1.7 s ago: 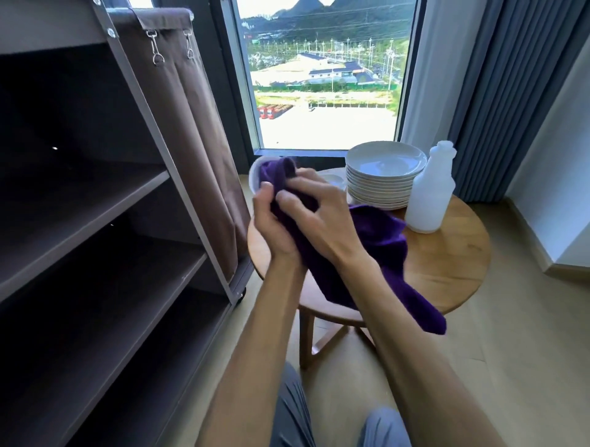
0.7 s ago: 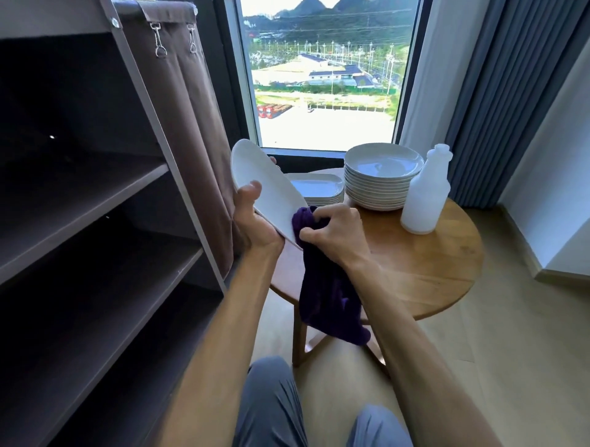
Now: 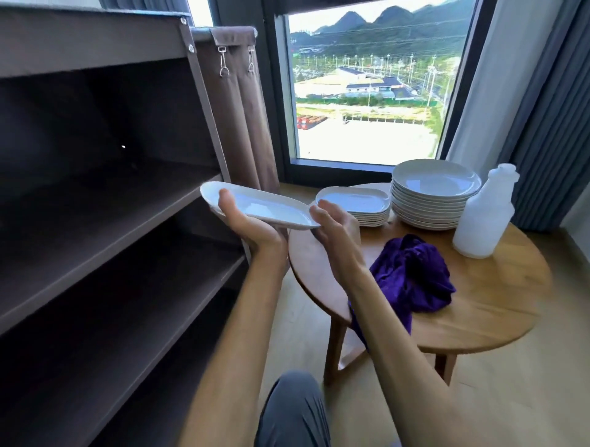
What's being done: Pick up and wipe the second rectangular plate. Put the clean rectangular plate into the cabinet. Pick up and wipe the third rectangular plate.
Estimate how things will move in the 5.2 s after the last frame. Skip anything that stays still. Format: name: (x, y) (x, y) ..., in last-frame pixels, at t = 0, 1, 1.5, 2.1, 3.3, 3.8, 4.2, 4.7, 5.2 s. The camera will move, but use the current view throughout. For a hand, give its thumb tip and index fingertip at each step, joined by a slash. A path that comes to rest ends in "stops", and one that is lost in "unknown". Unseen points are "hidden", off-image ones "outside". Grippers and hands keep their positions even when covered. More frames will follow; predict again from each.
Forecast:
white rectangular plate: (261, 206) outside outside outside hidden hidden hidden hidden hidden
white rectangular plate: (353, 199) (353, 199) (353, 199) (353, 199) (353, 199) (353, 197) (349, 194) (331, 216) (328, 203)
purple cloth: (407, 275) (407, 275) (407, 275) (407, 275) (407, 275) (385, 287) (389, 285) (402, 263) (362, 263)
left hand: (231, 181)/(233, 183) outside outside outside (283, 203)/(287, 198) (327, 193)/(316, 199) (311, 195)/(314, 195) (315, 237)/(319, 225) (327, 238)/(341, 229)
right hand: (306, 211)/(311, 225) outside outside outside (340, 234)/(346, 231) (381, 261)/(398, 256) (384, 255)/(398, 253) (438, 181)/(434, 185) (337, 228)/(356, 230)

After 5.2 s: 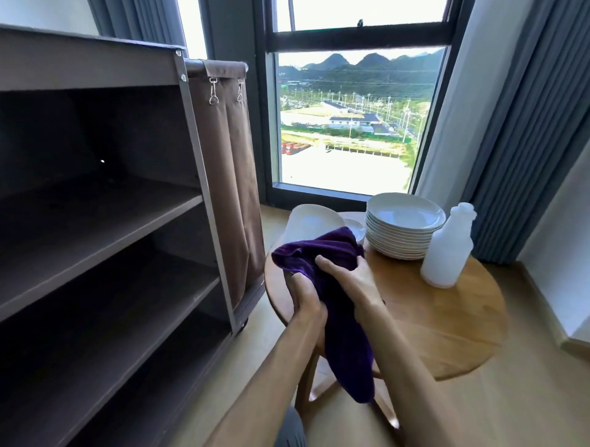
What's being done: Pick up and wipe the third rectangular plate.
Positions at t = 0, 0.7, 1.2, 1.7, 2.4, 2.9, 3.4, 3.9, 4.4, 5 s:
white rectangular plate: (307, 230) (315, 261) (312, 251) (329, 207) (308, 227) (333, 198) (324, 198) (322, 218) (309, 211) (321, 184)
purple cloth: (336, 290) (356, 251) (348, 240) (328, 258) (336, 260) (342, 263) (328, 267) (347, 257) (335, 264) (339, 292)
left hand: (305, 265)/(319, 255) (299, 270)/(295, 250) (323, 267)/(307, 230) (324, 250)/(328, 230) (331, 234)/(339, 222) (339, 217)/(355, 224) (307, 213)/(323, 233) (337, 242)/(341, 212) (330, 227)/(340, 213) (344, 199)/(327, 180)
right hand: (314, 255)/(332, 257) (335, 223)/(344, 216) (327, 216)/(332, 217) (323, 231)/(324, 222) (328, 206)/(329, 216) (333, 213)/(329, 218) (313, 228)/(317, 231) (351, 196)/(346, 206) (325, 195)/(327, 191) (326, 212)/(322, 224)

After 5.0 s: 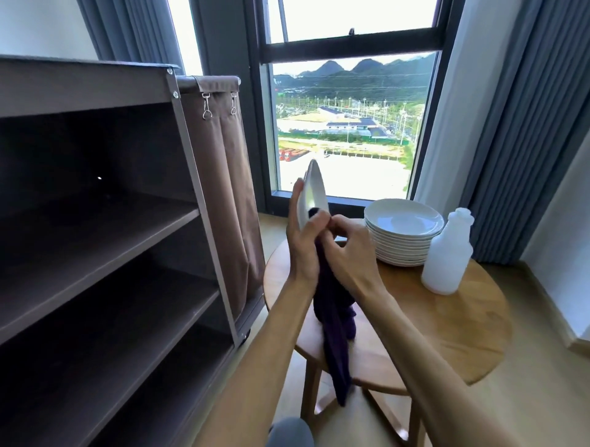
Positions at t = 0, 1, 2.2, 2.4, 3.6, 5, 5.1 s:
white rectangular plate: (313, 198) (315, 209) (311, 229) (306, 244) (301, 234) (334, 264) (332, 265)
purple cloth: (334, 309) (331, 308) (323, 289) (333, 264) (332, 256) (364, 274) (361, 277)
left hand: (336, 213)/(320, 192) (314, 228)/(328, 227) (311, 262)/(318, 257) (298, 269)/(307, 240) (305, 264)/(300, 242) (340, 279)/(337, 247) (340, 276)/(331, 244)
right hand: (319, 225)/(316, 237) (319, 249)/(324, 249) (311, 269)/(315, 267) (327, 251)/(332, 251) (328, 248)/(333, 240) (353, 189)/(347, 187) (349, 198)/(337, 199)

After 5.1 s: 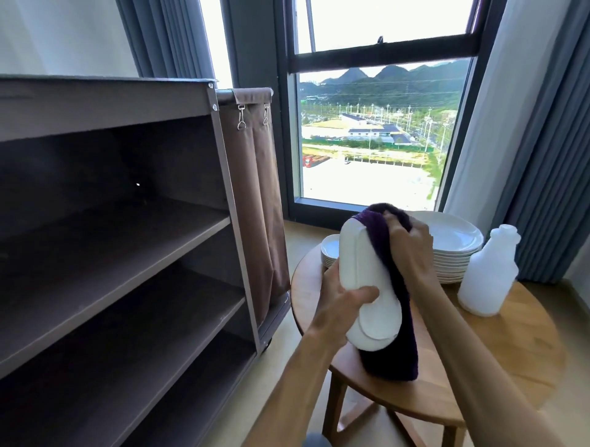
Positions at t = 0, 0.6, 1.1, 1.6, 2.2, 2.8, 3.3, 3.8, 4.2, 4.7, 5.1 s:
white rectangular plate: (369, 281) (333, 221) (360, 277) (369, 262) (345, 272) (353, 264) (351, 233) (350, 258) (353, 261) (350, 244) (364, 277)
purple cloth: (398, 295) (359, 290) (390, 326) (391, 309) (397, 311) (392, 316) (384, 328) (397, 317) (398, 312) (401, 338) (414, 328)
left hand: (377, 293)/(369, 259) (328, 235)/(356, 238) (367, 273)/(367, 266) (378, 269)/(365, 234) (317, 275)/(335, 251) (365, 269)/(366, 243) (318, 229)/(353, 239) (339, 246)/(339, 235) (348, 240)/(348, 228) (328, 236)/(340, 235) (347, 262)/(359, 255)
right hand: (387, 212)/(374, 212) (352, 252)/(351, 230) (365, 206)/(355, 212) (398, 255)/(399, 240) (392, 259)/(388, 255) (381, 228)/(377, 243) (333, 259)/(332, 257) (383, 258)/(385, 259) (367, 215)/(365, 213) (350, 286)/(351, 288) (400, 262)/(396, 260)

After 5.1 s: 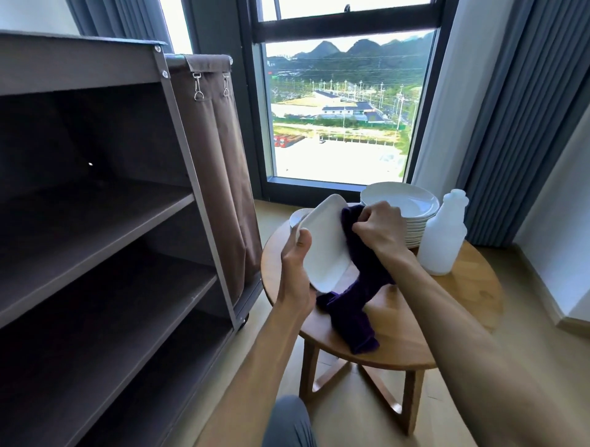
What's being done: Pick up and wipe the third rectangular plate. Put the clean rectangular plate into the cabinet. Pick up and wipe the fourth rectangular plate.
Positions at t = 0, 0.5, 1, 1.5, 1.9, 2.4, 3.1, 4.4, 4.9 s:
white rectangular plate: (324, 242) (310, 246) (167, 232) outside outside outside outside hidden hidden
white rectangular plate: (300, 217) (300, 217) (300, 217) (300, 217) (300, 217) (300, 217) (300, 217) (300, 217) (335, 207)
purple cloth: (361, 281) (383, 297) stops
left hand: (306, 229)/(319, 222) (269, 229)/(289, 229) (150, 246)/(96, 230) outside outside outside outside (298, 231)/(295, 236) (299, 221)/(290, 228)
right hand: (360, 229)/(357, 228) (353, 200)/(337, 220) (229, 216)/(217, 201) (5, 218)/(11, 218) outside outside outside (345, 269)/(352, 270) (349, 274)/(349, 274)

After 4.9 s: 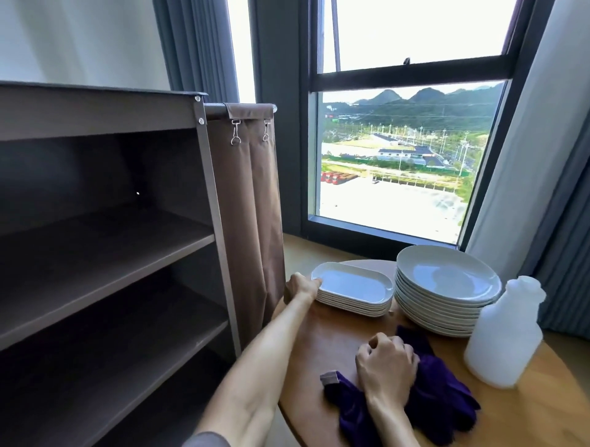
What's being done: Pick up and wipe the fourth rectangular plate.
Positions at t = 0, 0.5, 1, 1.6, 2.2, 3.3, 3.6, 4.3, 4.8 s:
white rectangular plate: (352, 282) (342, 285) (313, 301) (323, 298) (317, 311) (295, 285) (294, 299) (307, 259) (303, 273)
purple cloth: (419, 392) (419, 392) (389, 396) (339, 354) (344, 310) (307, 270) (304, 277) (314, 259) (325, 312)
left hand: (320, 279)/(310, 284) (310, 290)/(313, 284) (283, 318)/(294, 306) (292, 325)/(318, 321) (272, 313)/(280, 299) (269, 282)/(274, 257) (260, 266)/(279, 255) (289, 248)/(298, 239) (264, 276)/(292, 270)
right hand: (370, 358)/(371, 359) (374, 347)/(371, 344) (416, 379)/(435, 376) (324, 302)/(331, 308) (330, 287)/(354, 294) (280, 246)/(291, 226) (273, 263)/(286, 229) (299, 248)/(294, 243) (310, 300)/(311, 283)

